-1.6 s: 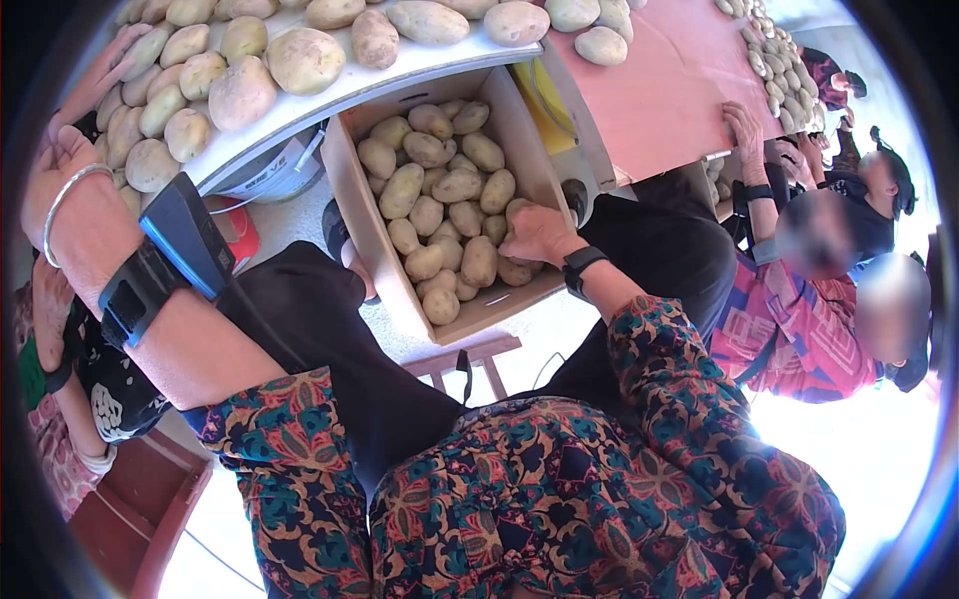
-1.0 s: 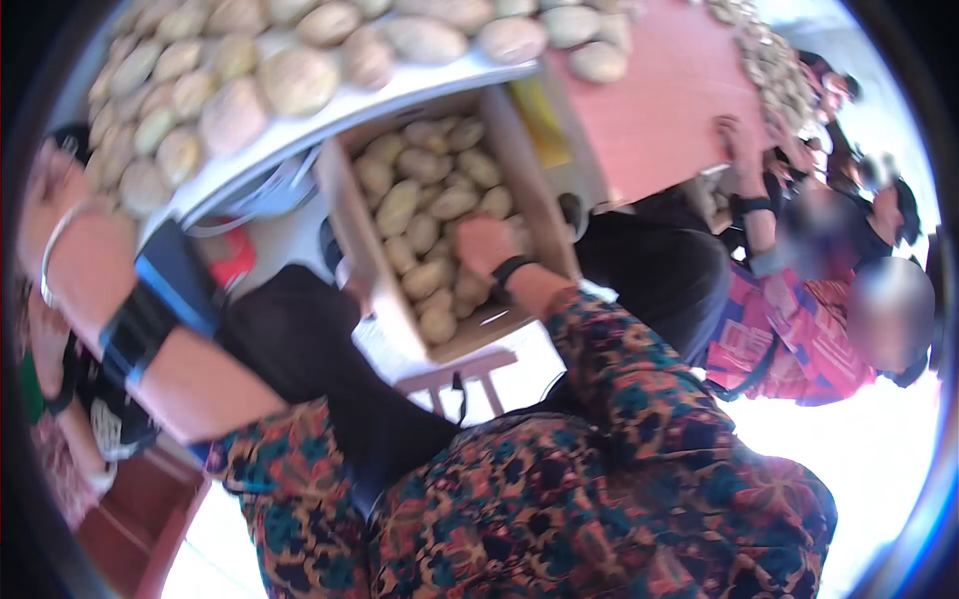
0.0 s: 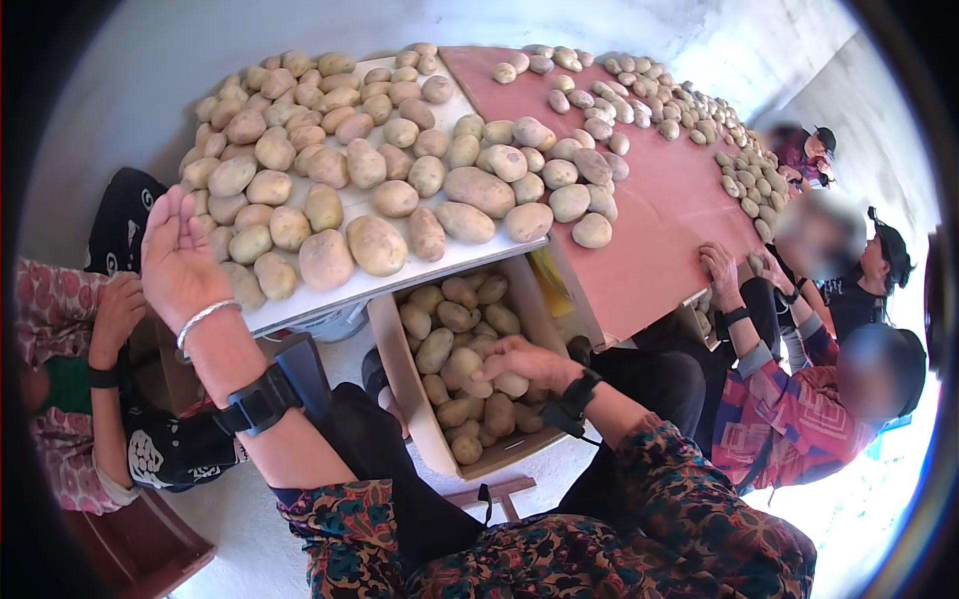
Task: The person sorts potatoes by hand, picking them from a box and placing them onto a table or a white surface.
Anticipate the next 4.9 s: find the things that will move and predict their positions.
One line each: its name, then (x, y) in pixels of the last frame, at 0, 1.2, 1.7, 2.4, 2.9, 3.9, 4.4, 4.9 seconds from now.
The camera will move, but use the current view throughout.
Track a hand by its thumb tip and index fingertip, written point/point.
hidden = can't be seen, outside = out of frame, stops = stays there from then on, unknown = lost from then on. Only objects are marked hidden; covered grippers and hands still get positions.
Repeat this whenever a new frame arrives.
small round pale potato: (469, 370) (459, 146) hidden hidden (502, 161) stops
left hand: (166, 217)/(164, 199) (199, 196)/(202, 178) (208, 188)/(212, 171) (235, 161)/(228, 148) (231, 169)/(229, 154) (276, 167)/(285, 151) (278, 160)/(285, 149) (269, 161)/(276, 145)
right hand: (479, 376)/(477, 370) (461, 115)/(439, 124) (411, 137)/(414, 116) (503, 370)/(505, 364) (487, 409)/(501, 382) (420, 209)/(433, 178) (471, 369)/(468, 356) (455, 412)/(446, 397)

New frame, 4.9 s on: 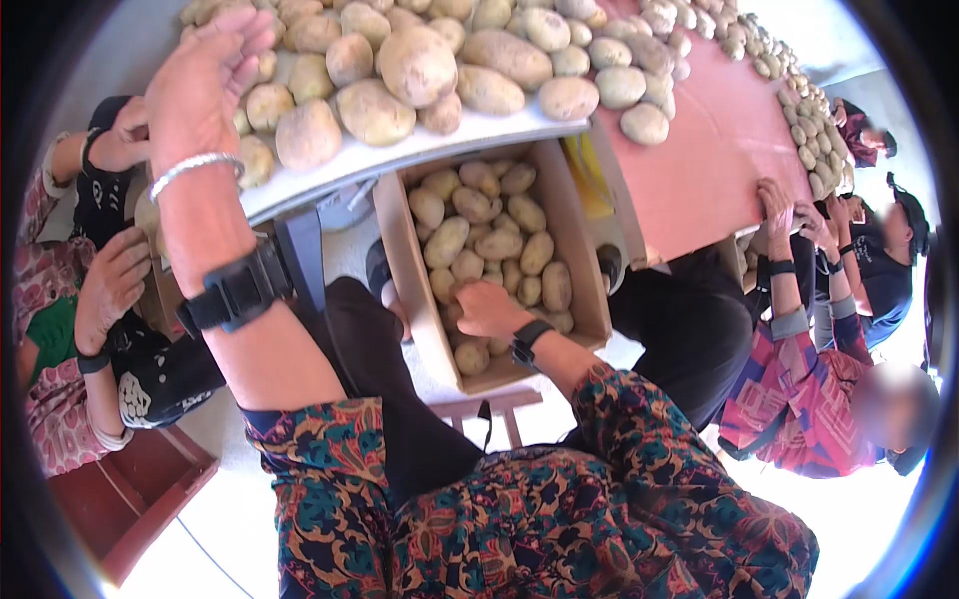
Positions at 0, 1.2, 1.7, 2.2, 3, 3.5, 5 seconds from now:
round yellowish potato: hidden hidden hidden hidden (496, 102) (464, 44) (464, 44)
left hand: (227, 34)/(241, 16) (277, 91)/(287, 75) (277, 87)/(284, 65) (278, 89)/(279, 73) (265, 80)/(276, 51) (263, 74)/(273, 51) (245, 71)/(253, 47)
right hand: (465, 316)/(456, 298) (351, 122)/(339, 107) (499, 265)/(497, 247) (468, 347)/(476, 336) (509, 127)/(506, 70) (515, 76)/(504, 36) (460, 352)/(473, 342)

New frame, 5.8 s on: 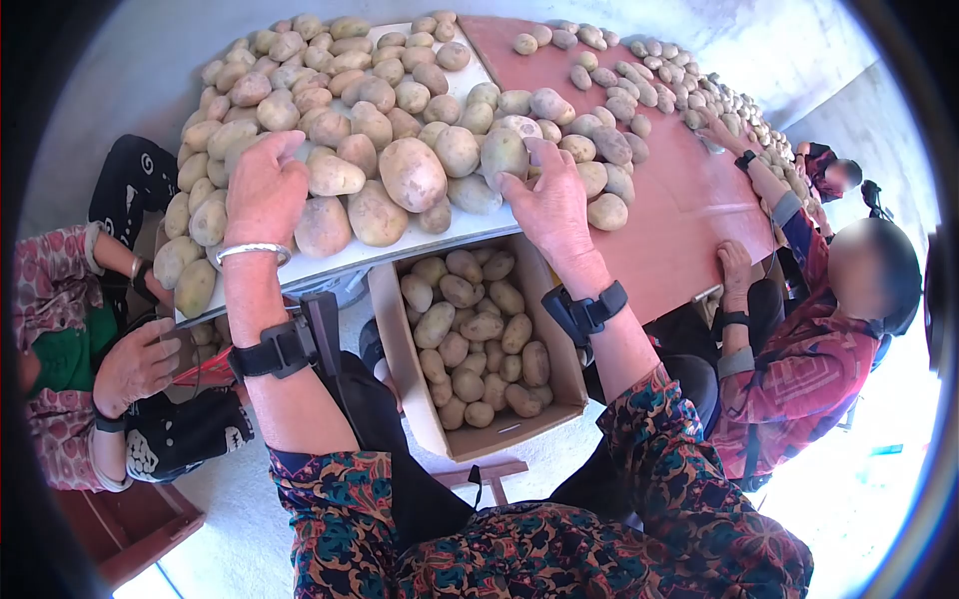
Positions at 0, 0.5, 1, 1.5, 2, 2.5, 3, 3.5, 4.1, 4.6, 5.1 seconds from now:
oblong pinkish spotted potato: hidden hidden hidden hidden (501, 347) (560, 154) (555, 162) stops
long pale potato: hidden hidden hidden hidden hidden hidden hidden hidden hidden (514, 344) (600, 145)
left hand: (290, 164)/(294, 138) (295, 160)/(300, 136) (288, 144)/(291, 127) (302, 143)/(296, 129) (310, 149)/(313, 131) (314, 145)/(315, 126) (306, 142)/(307, 126) (306, 148)/(305, 131) (327, 154)/(333, 132) (317, 153)/(323, 132) (313, 153)/(320, 133)
right hand: (503, 182)/(533, 145) (513, 198)/(545, 157) (511, 271)/(518, 261) (515, 398)/(517, 393) (505, 343)/(500, 343) (556, 174)/(579, 151) (528, 329)/(529, 320) (519, 361)/(518, 344) (505, 354)/(499, 334) (520, 349)/(520, 327) (592, 160)/(616, 141)

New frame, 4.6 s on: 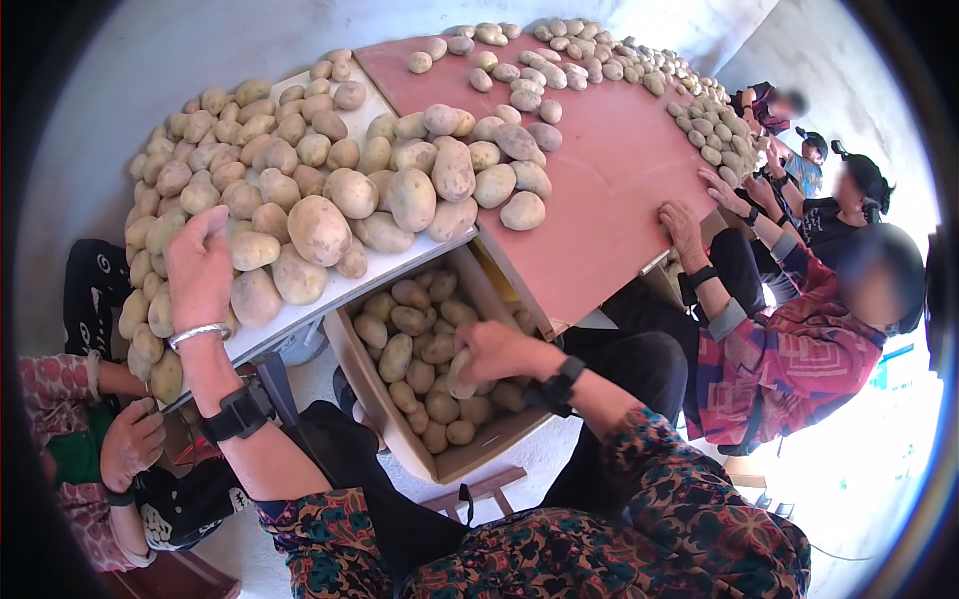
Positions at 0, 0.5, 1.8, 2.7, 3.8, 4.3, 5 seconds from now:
long pale potato: (463, 371) (504, 140) (507, 148) stops
small tan potato: hidden hidden (409, 294) (412, 295) (294, 183) stops
left hand: (216, 236)/(220, 211) (213, 237)/(217, 213) (203, 241)/(205, 219) (201, 260)/(202, 233) (203, 280)/(206, 257) (198, 269)/(205, 244) (193, 247)/(194, 222)
right hand: (471, 376)/(470, 351) (500, 159)/(525, 130) (411, 331)/(404, 316) (414, 340)/(422, 306) (301, 188)/(297, 168) (349, 294)/(346, 284) (407, 364)/(400, 343)

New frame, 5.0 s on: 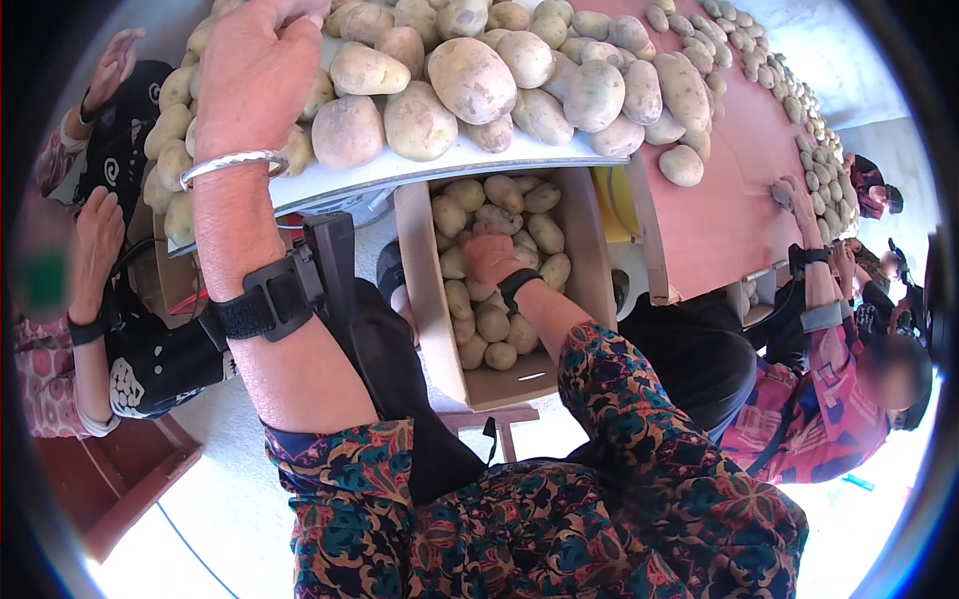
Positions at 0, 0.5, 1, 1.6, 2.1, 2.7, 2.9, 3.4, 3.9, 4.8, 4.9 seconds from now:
large pale yellow potato: hidden (499, 268) (720, 172) (776, 155) (740, 169) outside outside (565, 13) stops
medium tan oval potato: hidden hidden hidden hidden hidden hidden hidden hidden hidden (507, 287) (529, 280)
left hand: (314, 19)/outside (612, 88)/(621, 66) (744, 141)/(688, 136) unknown
right hand: (472, 266)/(470, 241) (511, 275)/(517, 266) (725, 216)/(738, 170) (808, 198)/(789, 139) (786, 180)/(771, 138) (776, 178)/(775, 137) (769, 184)/(766, 145) (767, 192)/(766, 160) (775, 189)/(775, 162) (761, 192)/(762, 160) (762, 189)/(761, 158)

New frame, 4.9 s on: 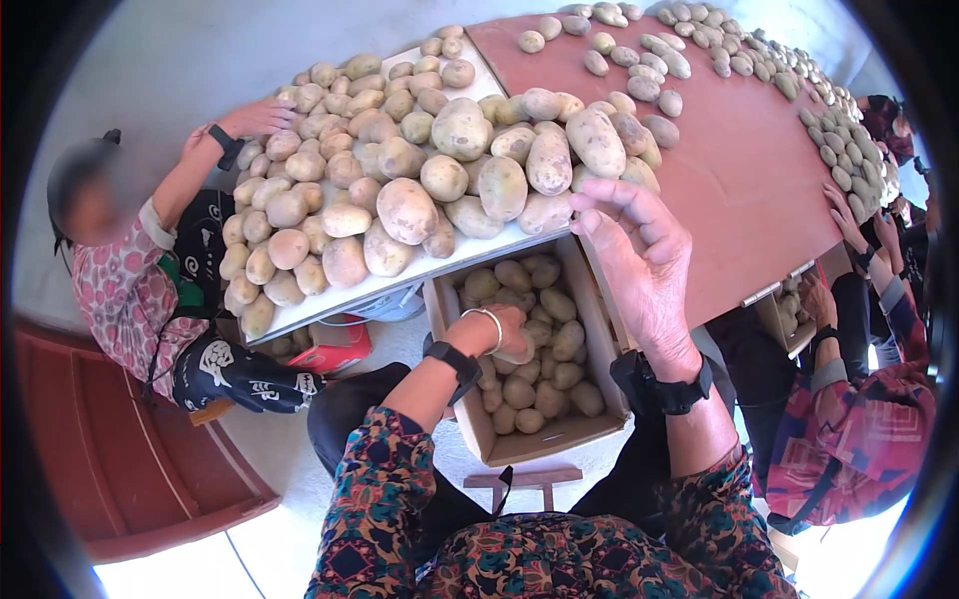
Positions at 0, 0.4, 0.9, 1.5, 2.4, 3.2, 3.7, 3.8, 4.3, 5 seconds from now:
medium tan oval potato: (514, 346) (439, 198) (394, 101) (416, 124) stops
pair of oblong pale potatoes: hidden hidden hidden hidden hidden (548, 337) (573, 344) (575, 361) (575, 356) (563, 335)
left hand: (518, 353)/(509, 330) (442, 206)/(438, 178) (410, 105)/(380, 83) (393, 117)/(397, 103) (522, 342)/(528, 322) (556, 344)/(539, 332) (585, 368)/(579, 335) (584, 377)/(581, 347) (585, 363)/(575, 349) (521, 308)/(562, 287)
right hand: (591, 216)/(585, 187) (585, 214)/(579, 189) (587, 213)/(581, 193) (601, 208)/(594, 190) (614, 199)/(600, 180) (608, 214)/(600, 188) (621, 210)/(609, 191) (617, 210)/(606, 195) (646, 205)/(636, 187) (557, 268)/(557, 258)

